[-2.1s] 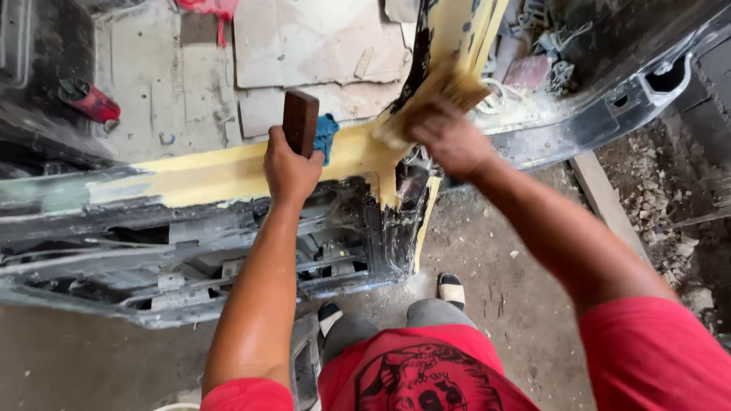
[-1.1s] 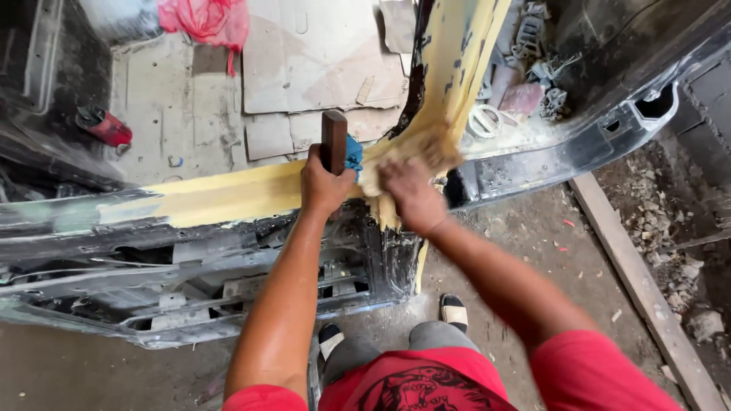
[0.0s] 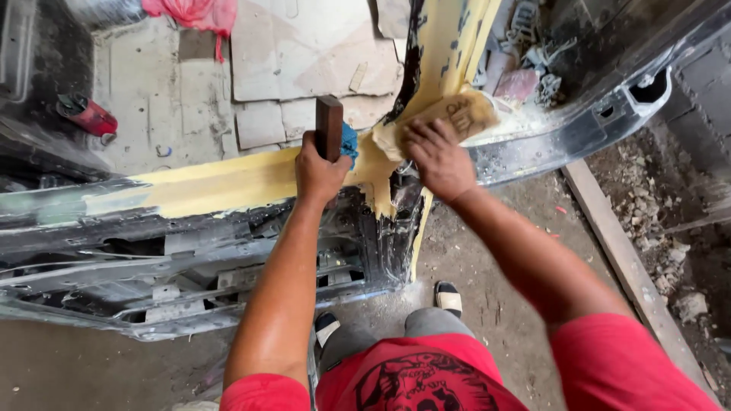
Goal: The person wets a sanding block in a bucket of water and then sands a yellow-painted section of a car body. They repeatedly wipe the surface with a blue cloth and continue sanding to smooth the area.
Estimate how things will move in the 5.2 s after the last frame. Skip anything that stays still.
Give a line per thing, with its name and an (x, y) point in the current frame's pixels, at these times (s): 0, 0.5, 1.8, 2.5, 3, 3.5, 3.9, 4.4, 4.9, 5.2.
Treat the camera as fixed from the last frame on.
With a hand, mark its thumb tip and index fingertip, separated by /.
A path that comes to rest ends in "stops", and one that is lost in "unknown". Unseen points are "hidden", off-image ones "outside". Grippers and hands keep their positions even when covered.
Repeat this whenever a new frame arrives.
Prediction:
brown wooden sanding block: (328, 130) (328, 130) (327, 132) (332, 105) (354, 122) (357, 137) (353, 141) (313, 118) (325, 130) (337, 129)
blue cloth: (348, 144) (347, 143) (346, 141) (372, 109) (405, 132) (390, 103) (377, 108) (416, 108) (447, 88) (399, 156)
red sandpaper sheet with tan backing: (434, 123) (398, 167) (431, 121) (425, 128) (397, 180) (381, 151) (371, 150) (345, 145) (339, 136) (350, 136)
left hand: (346, 159)/(325, 141) (346, 159)/(327, 141) (343, 151)/(323, 134) (358, 111)/(352, 89) (377, 125)/(378, 113) (380, 129)/(388, 121) (371, 143)/(385, 128) (333, 143)/(368, 129) (347, 122)/(332, 108) (357, 121)/(339, 113)
right hand: (412, 165)/(399, 147) (394, 178)/(373, 162) (413, 154)/(385, 140) (447, 115)/(437, 106) (413, 134)/(413, 114) (399, 121)/(402, 81) (397, 124)/(395, 99) (462, 74)/(460, 59) (429, 95)/(435, 71) (367, 181)/(362, 159)

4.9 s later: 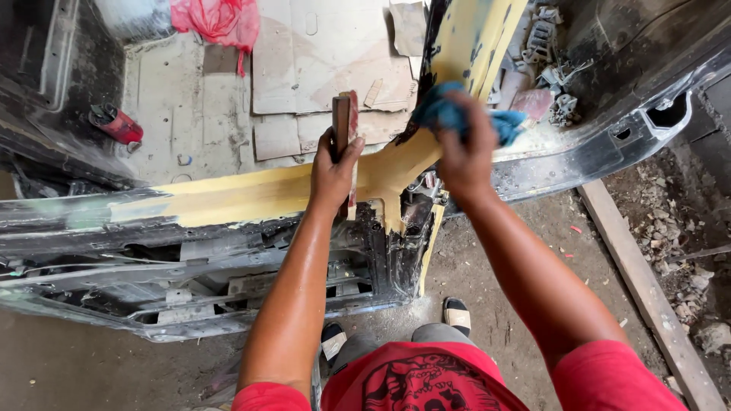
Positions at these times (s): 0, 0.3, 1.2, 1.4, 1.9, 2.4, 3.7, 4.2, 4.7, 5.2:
brown wooden sanding block: (340, 148) (352, 147) (429, 159) (391, 185) (404, 171) (358, 130) outside outside outside outside
blue cloth: (459, 114) (411, 174) (475, 43) (472, 59) (457, 83) (373, 126) outside outside (247, 387) outside
red sandpaper sheet with tan backing: (353, 154) (364, 154) (446, 150) (407, 179) (419, 168) (376, 159) outside outside outside outside
left hand: (361, 142)/(347, 127) (371, 141)/(355, 131) (437, 175)/(412, 134) (403, 200)/(380, 160) (412, 190)/(389, 155) (365, 135)/(386, 128) outside outside outside outside
right hand: (441, 120)/(448, 98) (379, 197)/(374, 176) (453, 86)/(443, 76) (454, 102)/(442, 95) (438, 122)/(424, 111) (383, 137)/(388, 104) outside outside (254, 401)/(255, 394) outside

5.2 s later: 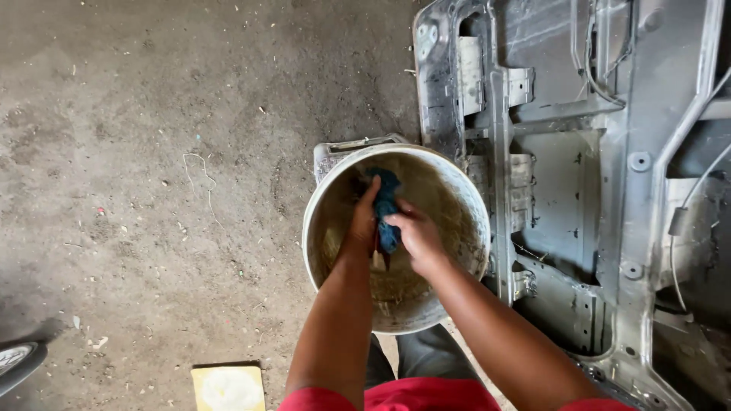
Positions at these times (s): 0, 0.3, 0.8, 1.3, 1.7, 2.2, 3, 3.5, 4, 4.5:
blue cloth: (385, 208) (379, 182) (401, 213) (397, 185) (398, 227) (420, 284) outside outside outside outside
red sandpaper sheet with tan backing: (380, 243) (390, 241) (389, 245) (371, 213) (370, 288) (367, 318) outside outside outside outside
left hand: (376, 178)/(398, 195) (375, 193)/(397, 203) (372, 203)/(385, 215) (362, 206)/(385, 195) (347, 263)/(372, 244) (335, 292)/(367, 281) outside outside outside outside
right hand: (392, 216)/(385, 217) (387, 188)/(387, 165) (404, 211)/(410, 217) (403, 197)/(415, 181) (402, 232)/(419, 217) (425, 296)/(439, 264) outside outside outside outside

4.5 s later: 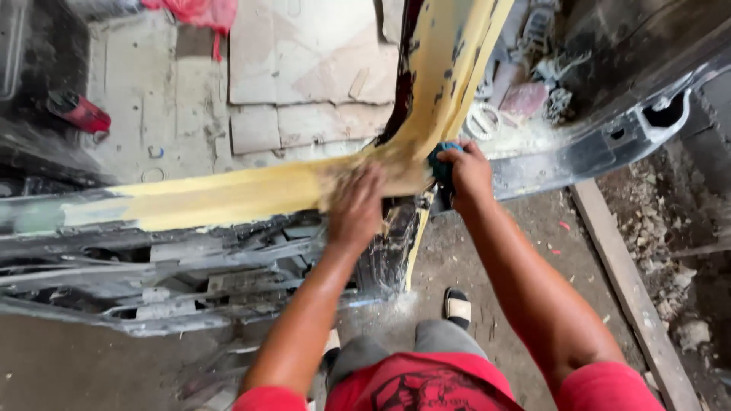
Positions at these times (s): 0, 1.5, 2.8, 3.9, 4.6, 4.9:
blue cloth: (442, 161) (466, 78) (464, 81) (470, 71) (471, 76) (470, 80)
red sandpaper sheet with tan backing: (371, 177) (379, 161) (350, 186) (377, 160) (333, 182) (387, 167)
left hand: (371, 191)/(379, 169) (383, 181)/(385, 160) (376, 202)/(374, 192) (395, 172)/(401, 151) (361, 191)/(359, 170) (417, 168)/(422, 141)
right hand: (441, 151)/(445, 142) (416, 81)/(461, 56) (421, 89)/(467, 58) (420, 72)/(468, 44) (423, 85)/(466, 54) (425, 83)/(469, 57)

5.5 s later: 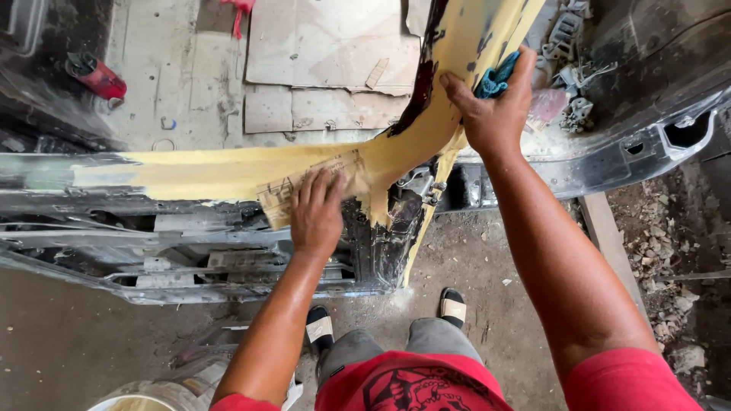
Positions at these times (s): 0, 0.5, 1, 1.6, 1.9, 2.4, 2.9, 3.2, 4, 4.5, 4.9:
blue cloth: (496, 76) (498, 75) (499, 82) (493, 73) (496, 77) (502, 80) (500, 74) (503, 69) (498, 74) (500, 76) (471, 158)
red sandpaper sheet with tan backing: (313, 187) (398, 157) (344, 179) (412, 150) (422, 149) (416, 159) (406, 152) (397, 155) (416, 150) (370, 183) (366, 188)
left hand: (331, 197)/(339, 173) (407, 178)/(410, 163) (365, 187)/(367, 170) (418, 170)/(429, 148) (430, 162)/(438, 139) (422, 171)/(430, 145) (417, 172)/(426, 148) (412, 173)/(423, 146) (418, 162)/(423, 134) (390, 196)/(398, 176) (345, 171)/(351, 166)
right hand: (448, 73)/(502, 47) (451, 72)/(503, 49) (448, 78)/(502, 51) (444, 77)/(500, 47) (450, 73)/(504, 45) (451, 79)/(501, 52) (448, 82)/(499, 54) (453, 74)/(503, 47) (447, 80)/(501, 50) (446, 89)/(498, 53) (461, 161)/(481, 134)

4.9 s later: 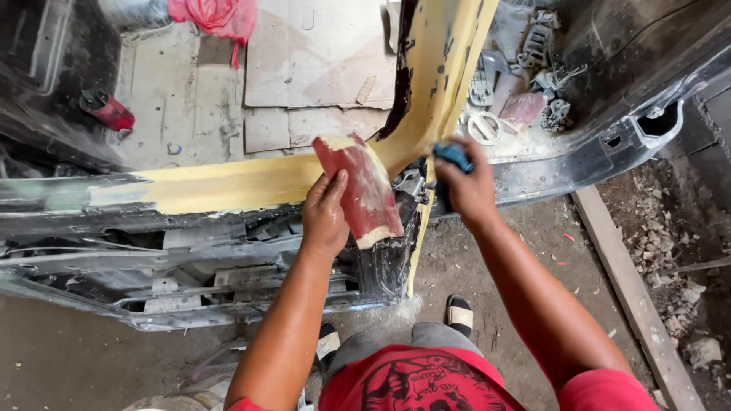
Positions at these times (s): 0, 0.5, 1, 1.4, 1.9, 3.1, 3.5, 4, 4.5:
blue cloth: (452, 155) (402, 226) (375, 230) (301, 162) (304, 154) stops
red sandpaper sheet with tan backing: (359, 190) (366, 205) (352, 220) (431, 93) (422, 125) (372, 170) (440, 95) (423, 127) (445, 66)
left hand: (338, 176)/(344, 171) (351, 213)/(345, 182) (346, 201)/(359, 176) (299, 163)/(305, 155) (306, 169)/(297, 146) stops
right hand: (444, 159)/(460, 133) (381, 204)/(375, 195) (357, 197)/(354, 190) (414, 107)/(413, 98) (410, 152)/(398, 130) (368, 186)/(353, 174) (430, 145)/(415, 132) (425, 152)/(407, 131) (459, 115)/(430, 94)

